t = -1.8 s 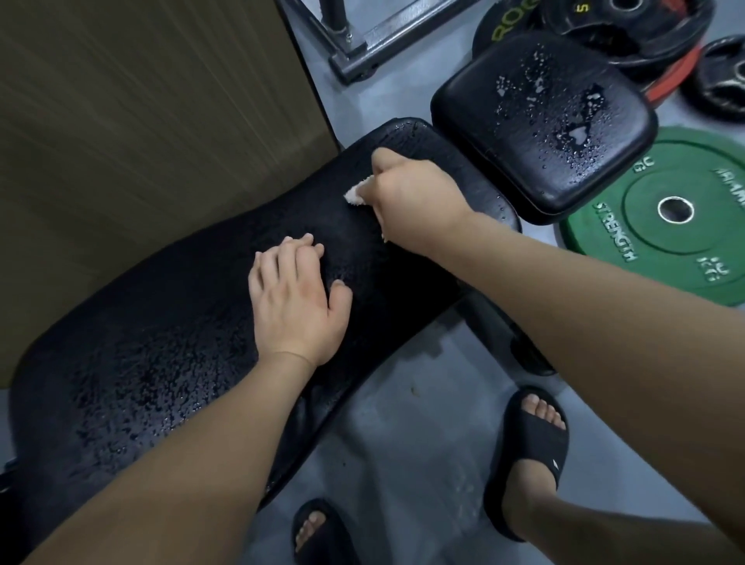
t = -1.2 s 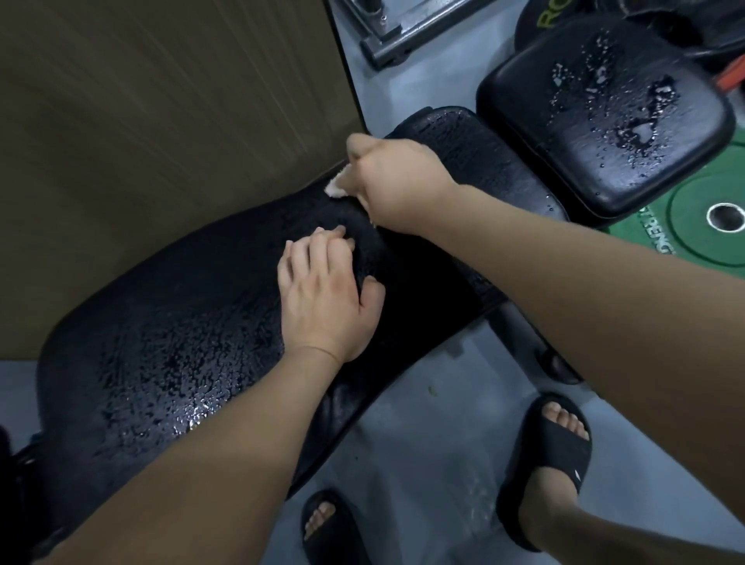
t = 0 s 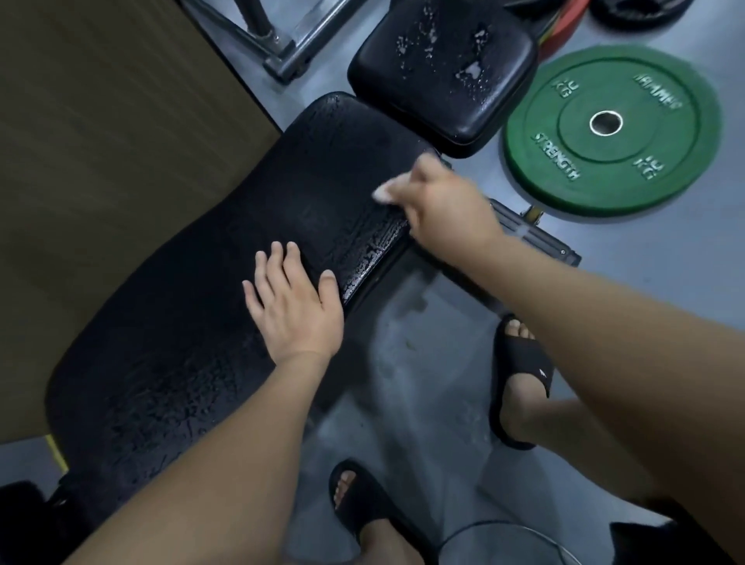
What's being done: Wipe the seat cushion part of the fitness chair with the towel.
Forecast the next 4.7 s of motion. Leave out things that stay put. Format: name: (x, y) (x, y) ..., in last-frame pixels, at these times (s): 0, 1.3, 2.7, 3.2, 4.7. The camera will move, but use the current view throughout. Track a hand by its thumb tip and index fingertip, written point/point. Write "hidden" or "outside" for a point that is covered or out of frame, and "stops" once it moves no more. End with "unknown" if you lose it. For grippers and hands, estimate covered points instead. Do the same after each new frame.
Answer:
white wiping cloth: (383, 193) (366, 121) (332, 152) (293, 145) (452, 102)
right hand: (405, 193)/(378, 187) (372, 130)/(355, 116) (342, 157)/(326, 151) (298, 150)/(286, 143) (438, 203)/(442, 197)

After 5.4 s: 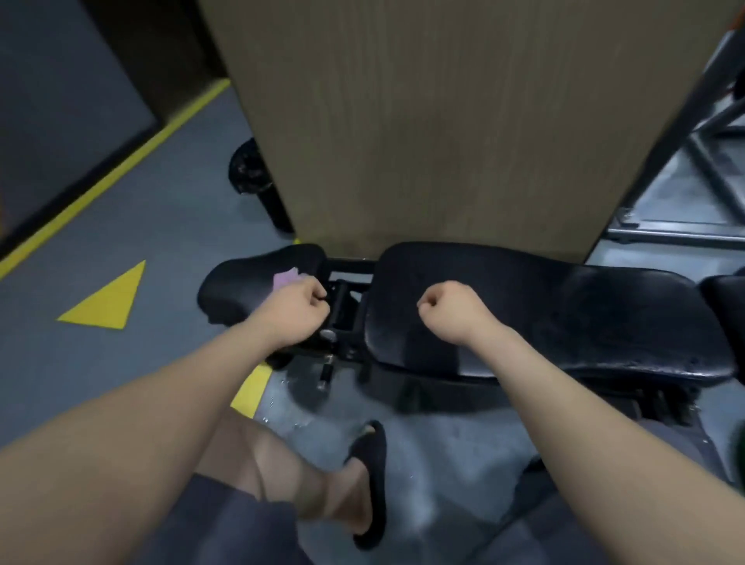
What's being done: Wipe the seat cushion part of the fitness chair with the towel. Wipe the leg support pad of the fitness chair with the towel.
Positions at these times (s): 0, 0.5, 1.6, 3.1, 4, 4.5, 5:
small purple and grey towel: (285, 278) (285, 280) (354, 292) (369, 316) (373, 313) (383, 261) (380, 274)
left hand: (321, 303)/(325, 300) (292, 296)/(284, 288) (360, 263)/(370, 282) (374, 339)/(367, 323) (377, 328)/(376, 317) (385, 269)/(387, 277) (383, 289)/(387, 281)
right hand: (427, 303)/(422, 315) (363, 294)/(363, 307) (379, 283)/(372, 284) (414, 328)/(414, 317) (413, 324)/(420, 311) stops

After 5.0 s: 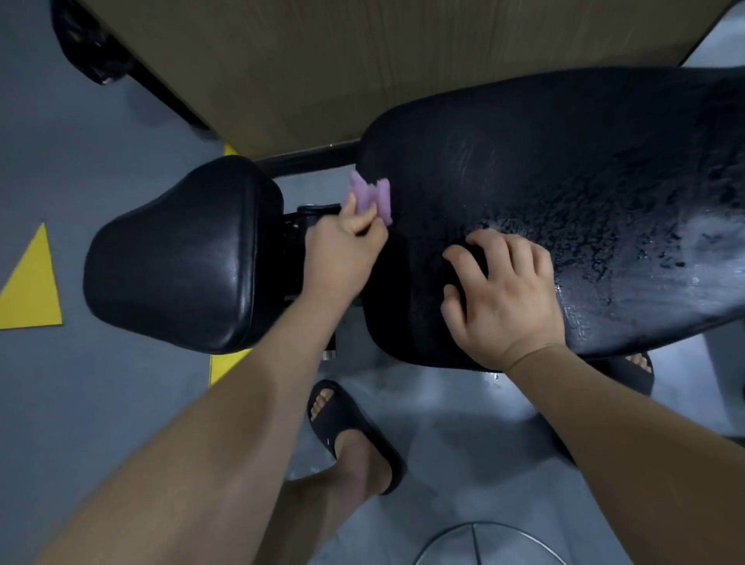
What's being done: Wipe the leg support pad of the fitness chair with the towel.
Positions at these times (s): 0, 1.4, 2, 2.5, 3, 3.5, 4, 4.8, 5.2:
small purple and grey towel: (370, 197) (400, 155) (399, 107) (459, 85) (373, 124) (377, 274) (401, 278) (422, 299) (405, 173)
left hand: (382, 222)/(384, 203) (406, 188)/(415, 156) (394, 106)/(400, 106) (441, 88)/(450, 105) (369, 140)/(382, 137) (377, 306)/(386, 270) (414, 321)/(412, 277) (453, 347)/(446, 294) (424, 202)/(412, 165)
right hand: (456, 283)/(461, 249) (458, 284)/(465, 252) (459, 288)/(464, 256) (458, 288)/(462, 255) (458, 284)/(464, 251) (460, 288)/(463, 257) (543, 287)/(547, 252) stops

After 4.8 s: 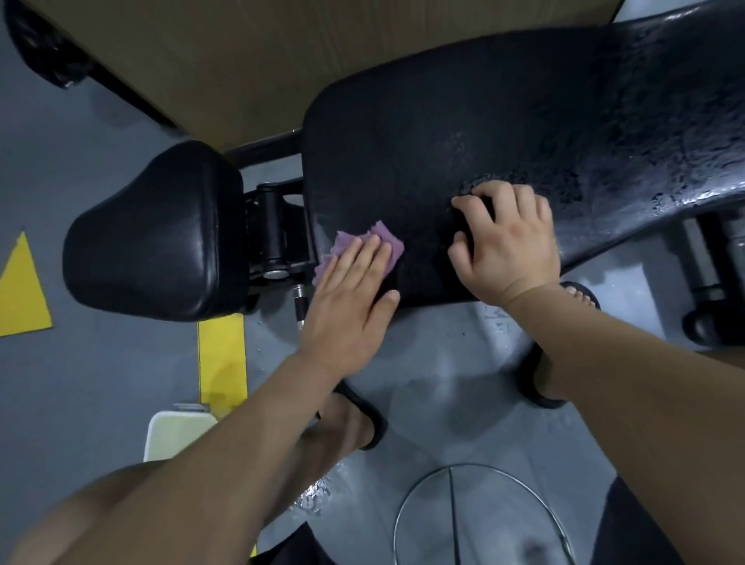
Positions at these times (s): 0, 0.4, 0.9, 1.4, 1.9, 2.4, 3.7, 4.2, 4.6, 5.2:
small purple and grey towel: (362, 249) (342, 140) (366, 246) (405, 278) (369, 285) (331, 279) (327, 292) (341, 323) (390, 305) (404, 260)
left hand: (390, 288)/(384, 245) (360, 165)/(349, 133) (388, 295)/(379, 236) (396, 309)/(402, 269) (365, 322)/(364, 274) (338, 301)/(320, 277) (342, 315)/(322, 279) (321, 311)/(335, 301) (341, 303)/(356, 283) (339, 226)/(328, 210)
right hand: (464, 230)/(468, 198) (464, 228)/(470, 196) (464, 230)/(469, 199) (463, 232)/(469, 200) (463, 232)/(469, 199) (466, 232)/(470, 198) (464, 235)/(470, 202) (389, 286)/(382, 278) (391, 310)/(385, 296) (433, 269)/(409, 268)

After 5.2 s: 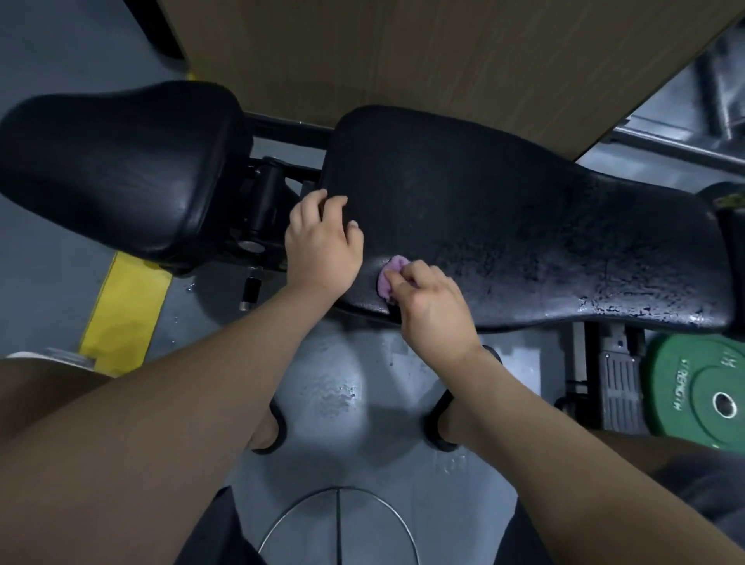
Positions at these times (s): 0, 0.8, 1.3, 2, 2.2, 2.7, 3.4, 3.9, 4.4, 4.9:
small purple and grey towel: (392, 277) (392, 259) (398, 153) (389, 128) (386, 110) (330, 142) (338, 143) (372, 110) (401, 121) (407, 133)
right hand: (414, 294)/(394, 286) (408, 271)/(393, 268) (405, 164)/(396, 161) (398, 123)/(394, 142) (390, 127)/(379, 127) (342, 156)/(332, 158) (352, 151)/(344, 152) (379, 117)/(371, 115) (411, 132)/(404, 125) (411, 142)/(402, 147)

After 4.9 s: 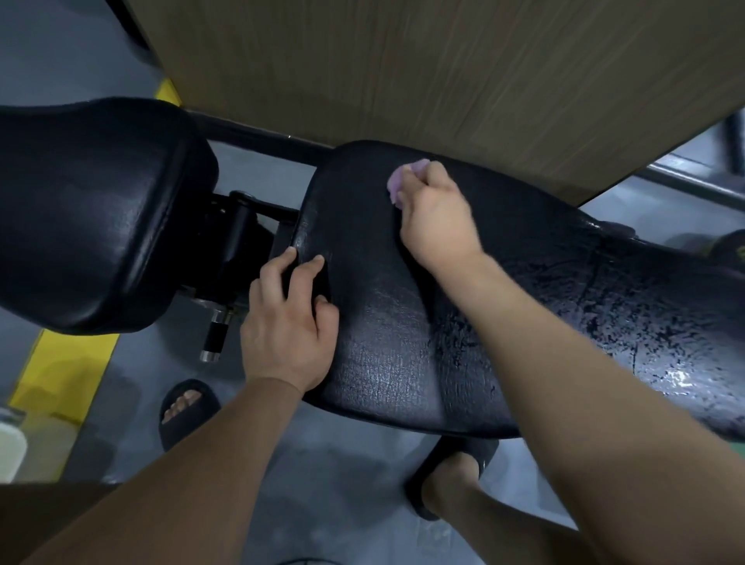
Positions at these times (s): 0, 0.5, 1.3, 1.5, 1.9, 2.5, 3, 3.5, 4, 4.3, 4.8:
small purple and grey towel: (405, 179) (420, 195) (433, 198) (406, 282) (417, 262) (399, 337) (387, 369) (372, 403) (332, 326) (294, 320) (275, 273)
left hand: (320, 298)/(316, 262) (320, 296)/(316, 260) (320, 296)/(314, 259) (321, 296)/(314, 260) (321, 297)/(314, 260) (319, 297)/(314, 260) (319, 297)/(314, 260) (318, 296)/(314, 262) (247, 306)/(249, 277) (230, 322)/(238, 307) (192, 317)/(201, 328)
right hand: (409, 192)/(398, 195) (428, 203)/(418, 208) (445, 206)/(430, 216) (419, 308)/(404, 301) (431, 273)/(417, 273) (409, 364)/(396, 333) (396, 398)/(383, 359) (385, 437)/(364, 391) (333, 343)/(329, 324) (296, 322)/(301, 323) (270, 286)/(270, 276)

